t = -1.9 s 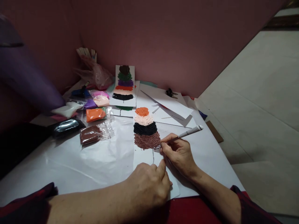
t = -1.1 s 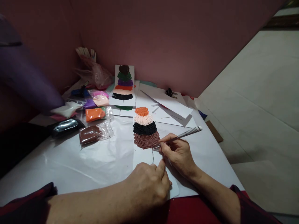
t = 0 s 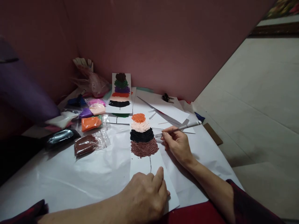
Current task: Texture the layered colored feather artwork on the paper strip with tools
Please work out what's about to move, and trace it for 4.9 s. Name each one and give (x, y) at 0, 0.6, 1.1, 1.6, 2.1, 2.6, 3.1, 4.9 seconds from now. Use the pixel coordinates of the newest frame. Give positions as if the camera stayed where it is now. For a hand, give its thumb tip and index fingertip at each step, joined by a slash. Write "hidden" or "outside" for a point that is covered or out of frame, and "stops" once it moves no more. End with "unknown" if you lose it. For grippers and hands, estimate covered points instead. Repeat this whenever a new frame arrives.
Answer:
small metal fork: (178, 129) (176, 132) (179, 134) (176, 133) (177, 132) (212, 160) (183, 126) (175, 128)
right hand: (163, 131)/(164, 132) (161, 135)/(159, 136) (163, 133)/(161, 134) (162, 134)/(159, 136) (162, 135)/(162, 136) (192, 157)/(196, 162) (169, 124)/(171, 126) (166, 128)/(165, 128)

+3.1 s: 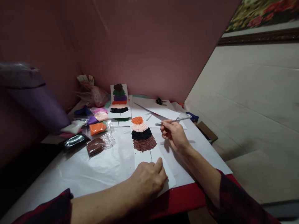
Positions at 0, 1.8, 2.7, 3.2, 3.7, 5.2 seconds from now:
small metal fork: (172, 121) (166, 124) (166, 124) (169, 124) (169, 124) (173, 125)
right hand: (162, 121)/(164, 122) (160, 124)/(159, 125) (160, 126)/(159, 128) (163, 124)/(160, 126) (163, 124)/(161, 126) (163, 125)/(161, 128)

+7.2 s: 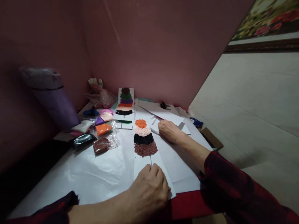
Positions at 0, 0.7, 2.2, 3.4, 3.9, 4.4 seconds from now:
thin toothpick tool: (159, 124) (155, 143) (151, 147) (152, 149) (152, 151) (153, 152)
left hand: (168, 180)/(163, 184) (168, 182)/(166, 174) stops
right hand: (163, 127)/(161, 130) (155, 143)/(155, 144) (154, 147)/(153, 149) (156, 151)/(154, 152) (156, 151)/(155, 153) (157, 152)/(156, 155)

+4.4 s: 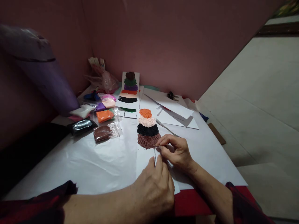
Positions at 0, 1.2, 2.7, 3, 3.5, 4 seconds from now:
thin toothpick tool: (158, 146) (159, 145) (160, 134) (165, 135) (177, 150) (180, 147)
left hand: (171, 178)/(169, 169) (168, 180)/(169, 170) (172, 180)/(171, 168) (171, 179)/(170, 169) (182, 168)/(169, 165) (171, 165)/(168, 177)
right hand: (162, 146)/(162, 149) (163, 145)/(163, 148) (161, 133)/(162, 134) (168, 133)/(170, 133) (179, 149)/(182, 147) (181, 144)/(186, 143)

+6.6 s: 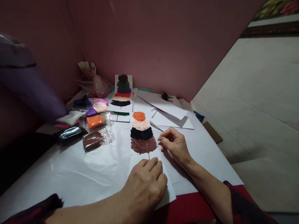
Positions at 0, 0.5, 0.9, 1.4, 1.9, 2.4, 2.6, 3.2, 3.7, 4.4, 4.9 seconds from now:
thin toothpick tool: (159, 140) (165, 135) (160, 139) (160, 136) (159, 147) (167, 138) (166, 139) (166, 138) (158, 145) (132, 141) (131, 144)
left hand: (164, 175)/(161, 180) (164, 174)/(162, 179) (163, 174)/(162, 180) (168, 174)/(164, 180) (156, 150)/(160, 153) (150, 138)/(147, 151) (136, 120)/(136, 135) (140, 138)/(147, 139) (157, 150)/(160, 152) (136, 143)/(133, 145) (134, 144)/(131, 147)
right hand: (160, 138)/(162, 139) (165, 133)/(167, 134) (161, 137)/(163, 138) (160, 134)/(163, 136) (165, 143)/(167, 144) (172, 134)/(173, 135) (170, 135)/(171, 136) (171, 134)/(172, 134) (160, 147)/(162, 146) (146, 177)/(149, 184) (146, 177)/(149, 183)

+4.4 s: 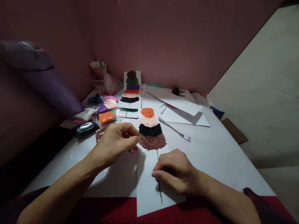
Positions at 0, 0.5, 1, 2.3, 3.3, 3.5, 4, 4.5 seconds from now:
thin toothpick tool: (139, 136) (138, 140) (139, 142) (138, 143) (140, 144) (142, 145) (140, 145) (139, 145)
left hand: (143, 139)/(140, 141) (141, 140)/(139, 143) (142, 142)/(139, 144) (138, 143)/(137, 144) (144, 144)/(141, 145) (145, 144)/(141, 147) (142, 145)/(141, 147) (138, 144)/(138, 147)

